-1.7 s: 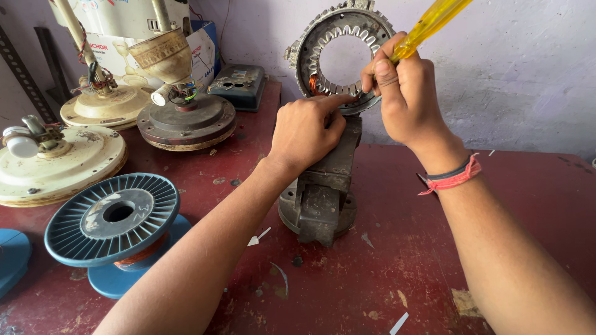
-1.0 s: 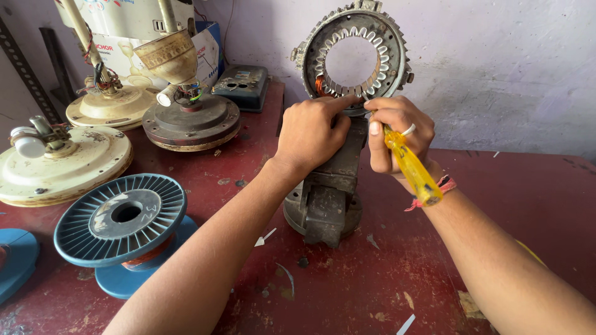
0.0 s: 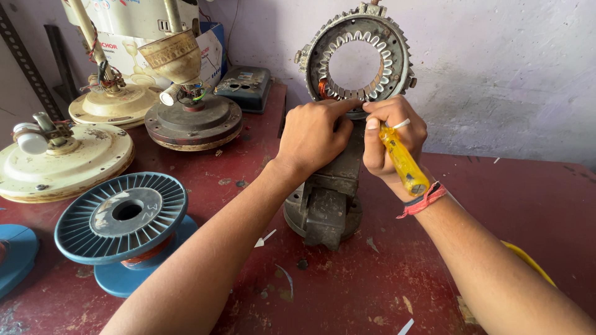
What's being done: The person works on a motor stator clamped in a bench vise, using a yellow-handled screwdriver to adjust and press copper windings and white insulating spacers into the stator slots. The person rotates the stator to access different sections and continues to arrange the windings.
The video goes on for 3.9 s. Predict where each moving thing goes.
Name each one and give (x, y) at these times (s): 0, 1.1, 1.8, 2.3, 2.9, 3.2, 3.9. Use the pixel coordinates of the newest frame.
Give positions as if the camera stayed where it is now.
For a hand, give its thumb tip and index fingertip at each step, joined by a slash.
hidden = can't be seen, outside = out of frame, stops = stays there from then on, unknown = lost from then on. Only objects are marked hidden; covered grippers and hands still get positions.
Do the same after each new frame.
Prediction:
yellow-handled screwdriver: (393, 144) (379, 140) (382, 143) (383, 132) (383, 136) (379, 130) (423, 160)
left hand: (346, 120)/(358, 101) (345, 118)/(355, 104) (345, 117)/(356, 102) (344, 118)/(357, 100) (345, 119)/(357, 102) (346, 119)/(356, 102) (349, 114)/(331, 94)
right hand: (372, 118)/(375, 118) (367, 110)/(368, 110) (372, 113)/(373, 115) (371, 106)/(374, 111) (368, 109)/(373, 114) (365, 109)/(368, 109) (398, 115)/(396, 117)

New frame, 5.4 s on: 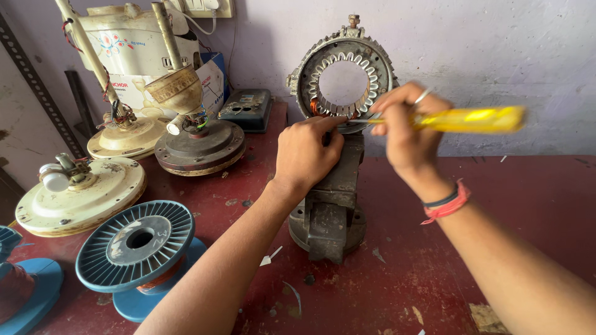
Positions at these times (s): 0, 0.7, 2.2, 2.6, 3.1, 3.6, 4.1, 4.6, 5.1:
yellow-handled screwdriver: (433, 121) (368, 57) (360, 64) (370, 80) (381, 69) (380, 99) (372, 170) (378, 167) (367, 171)
left hand: (336, 132)/(344, 118) (340, 140)/(350, 124) (337, 135)/(345, 122) (335, 136)/(345, 118) (338, 138)/(347, 120) (334, 136)/(344, 118) (330, 131)/(336, 120) (310, 124)/(314, 127) (337, 125)/(312, 100)
right hand: (392, 101)/(383, 111) (353, 73)/(358, 73) (345, 86)/(348, 89) (346, 106)/(347, 110) (357, 96)/(355, 102) (350, 111)/(352, 113) (344, 137)/(344, 134) (347, 134)/(349, 131) (342, 137)/(343, 133)

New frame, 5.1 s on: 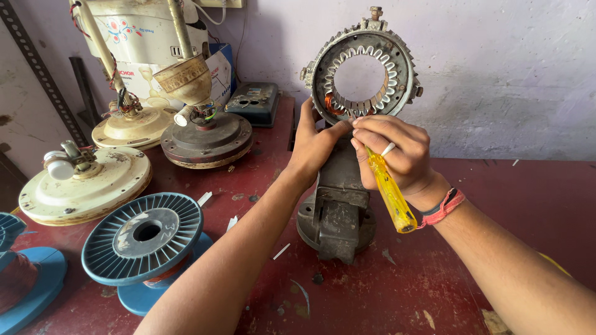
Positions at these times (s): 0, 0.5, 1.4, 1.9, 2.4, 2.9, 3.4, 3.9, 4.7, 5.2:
yellow-handled screwdriver: (381, 171) (384, 170) (372, 166) (355, 160) (349, 155) (355, 145) (351, 148) (345, 167) (343, 157) (335, 163)
left hand: (349, 124)/(323, 96) (354, 120)/(325, 98) (349, 122)/(321, 98) (346, 125)/(321, 97) (345, 127)/(318, 97) (349, 125)/(322, 99) (333, 197)/(341, 153) (344, 195)/(361, 164) (340, 180)/(325, 145) (329, 190)/(316, 151)
right hand: (356, 135)/(358, 132) (360, 135)/(361, 132) (351, 134)/(355, 131) (336, 134)/(342, 125) (338, 137)/(343, 129) (339, 129)/(347, 124) (337, 129)/(350, 125) (315, 149)/(344, 137) (315, 144)/(331, 152) (311, 149)/(321, 151)

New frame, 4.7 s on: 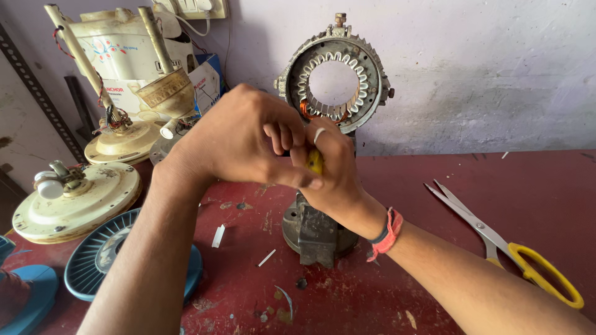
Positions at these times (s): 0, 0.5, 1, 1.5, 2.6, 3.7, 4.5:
yellow-handled screwdriver: (316, 159) (310, 166) (315, 168) (426, 144) (395, 34) (439, 84) (367, 134)
left hand: (310, 182)/(297, 149) (302, 192)/(290, 155) (308, 195)/(296, 149) (298, 136)/(287, 127) (320, 149)/(334, 120) (325, 148)/(334, 116) (327, 151)/(337, 113)
right hand: (289, 148)/(308, 155) (287, 153)/(298, 154) (289, 149)/(305, 159) (372, 119)/(372, 135) (379, 26)/(393, 19) (432, 62)/(431, 67) (398, 59)/(346, 82)

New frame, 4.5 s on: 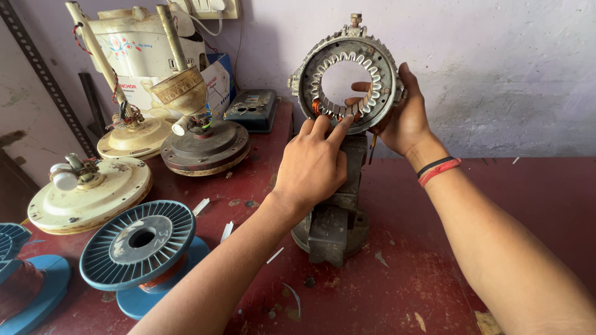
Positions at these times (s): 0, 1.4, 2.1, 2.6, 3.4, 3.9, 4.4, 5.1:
left hand: (336, 152)/(346, 115) (335, 146)/(353, 115) (335, 153)/(352, 117) (334, 154)/(338, 116) (337, 150)/(344, 117) (335, 149)/(350, 117) (339, 152)/(347, 115) (356, 120)/(348, 116)
right hand: (409, 63)/(355, 85) (410, 69)/(367, 92) (408, 68)/(369, 88) (409, 68)/(353, 92) (406, 66)/(354, 98) (407, 65)/(359, 93) (405, 68)/(362, 96) (399, 69)/(361, 91)

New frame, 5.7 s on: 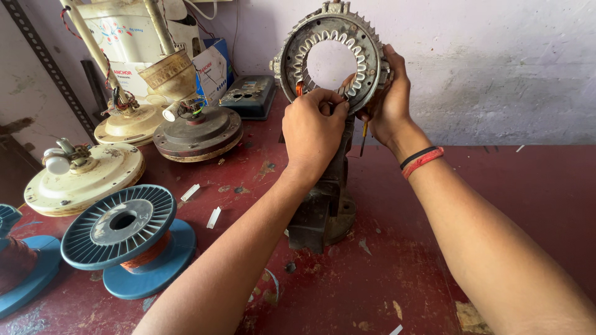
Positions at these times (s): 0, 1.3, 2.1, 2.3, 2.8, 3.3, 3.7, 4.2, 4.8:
yellow-handled screwdriver: (366, 124) (369, 125) (370, 126) (372, 126) (377, 127) (380, 113) (498, 21) (372, 7) (373, 21)
left hand: (343, 105)/(338, 105) (332, 112)/(336, 106) (333, 126)/(341, 98) (336, 132)/(339, 100) (344, 139)/(337, 100) (332, 132)/(336, 99) (317, 120)/(288, 101) (326, 114)/(289, 100) (327, 122)/(290, 90)
right hand: (394, 46)/(353, 74) (395, 46)/(350, 77) (397, 44)/(348, 80) (396, 44)/(350, 76) (394, 45)/(345, 86) (393, 41)/(355, 71) outside outside/(358, 1) (344, 4)/(366, 11)

